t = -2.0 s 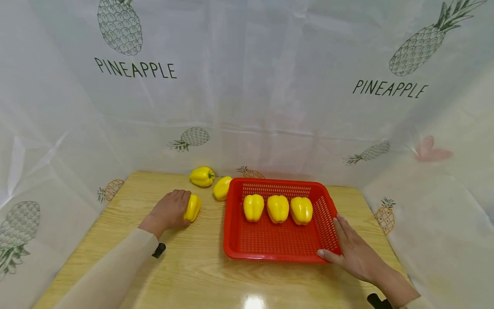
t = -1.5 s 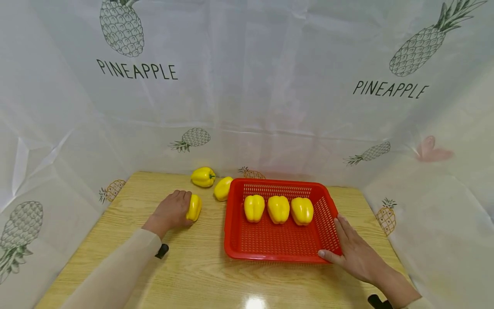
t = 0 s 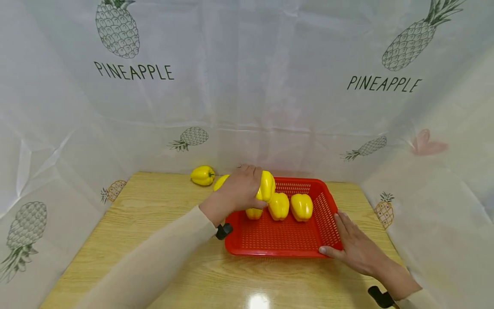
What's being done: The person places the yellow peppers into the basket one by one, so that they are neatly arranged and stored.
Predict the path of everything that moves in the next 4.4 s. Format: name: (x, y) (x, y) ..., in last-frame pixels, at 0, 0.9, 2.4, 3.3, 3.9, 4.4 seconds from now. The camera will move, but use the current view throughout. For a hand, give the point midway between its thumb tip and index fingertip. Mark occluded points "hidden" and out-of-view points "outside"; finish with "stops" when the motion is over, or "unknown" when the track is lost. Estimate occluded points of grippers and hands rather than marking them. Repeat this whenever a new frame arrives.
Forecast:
yellow bell pepper: (265, 186) (306, 222) (314, 233) stops
left hand: (264, 190) (306, 227) (317, 238) (316, 238) (315, 239) (316, 226)

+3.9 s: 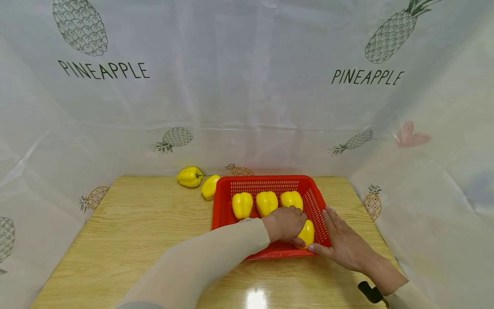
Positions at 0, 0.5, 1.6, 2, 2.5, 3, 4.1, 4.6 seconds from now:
yellow bell pepper: (210, 187) (210, 187) (210, 187) (210, 187) (213, 192) (212, 193) (197, 196) (198, 198)
left hand: (305, 236) (306, 223) (205, 176) (211, 187) (217, 190) (216, 192) (195, 199) (196, 201)

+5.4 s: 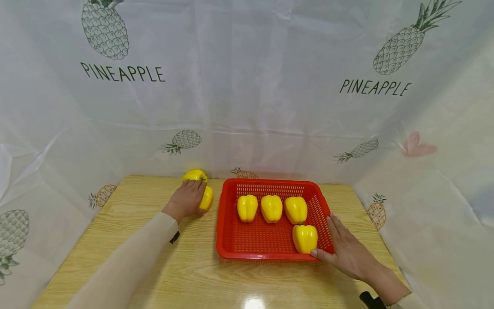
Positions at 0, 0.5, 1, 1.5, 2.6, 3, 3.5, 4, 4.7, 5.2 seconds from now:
yellow bell pepper: (205, 198) (205, 199) (204, 198) (199, 190) (259, 197) (272, 210) (284, 227) (288, 233) stops
left hand: (203, 200) (203, 201) (202, 200) (196, 194) (260, 199) (271, 214) (285, 231) (288, 238) stops

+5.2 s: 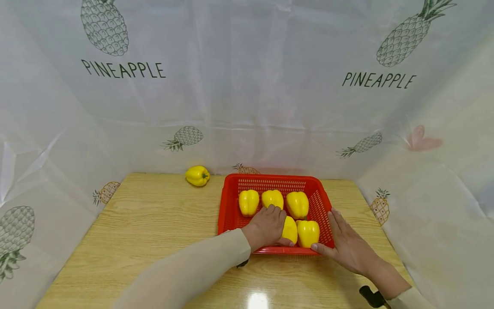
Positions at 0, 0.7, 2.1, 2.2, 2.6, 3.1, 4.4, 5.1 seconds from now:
yellow bell pepper: (198, 176) (198, 176) (198, 176) (198, 176) (200, 172) (202, 172) (196, 198) (197, 201)
left hand: (287, 234) (285, 232) (213, 168) (207, 167) (198, 170) (201, 177) (194, 202) (197, 205)

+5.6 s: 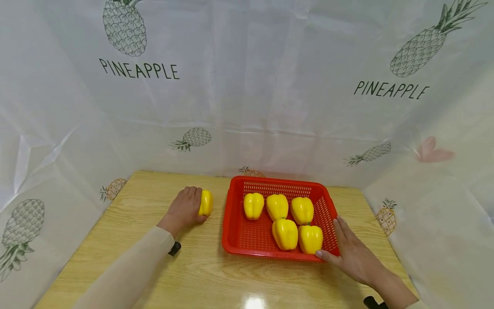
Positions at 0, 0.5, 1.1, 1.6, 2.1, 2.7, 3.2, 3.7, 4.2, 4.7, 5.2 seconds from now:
yellow bell pepper: (205, 203) (206, 196) (217, 186) (244, 203) (259, 218) (260, 227) (259, 231) (258, 232) (258, 232) (253, 233) (253, 233)
left hand: (201, 207) (203, 199) (216, 190) (243, 205) (258, 223) (259, 234) (258, 237) (258, 236) (260, 234) (248, 223) (233, 227)

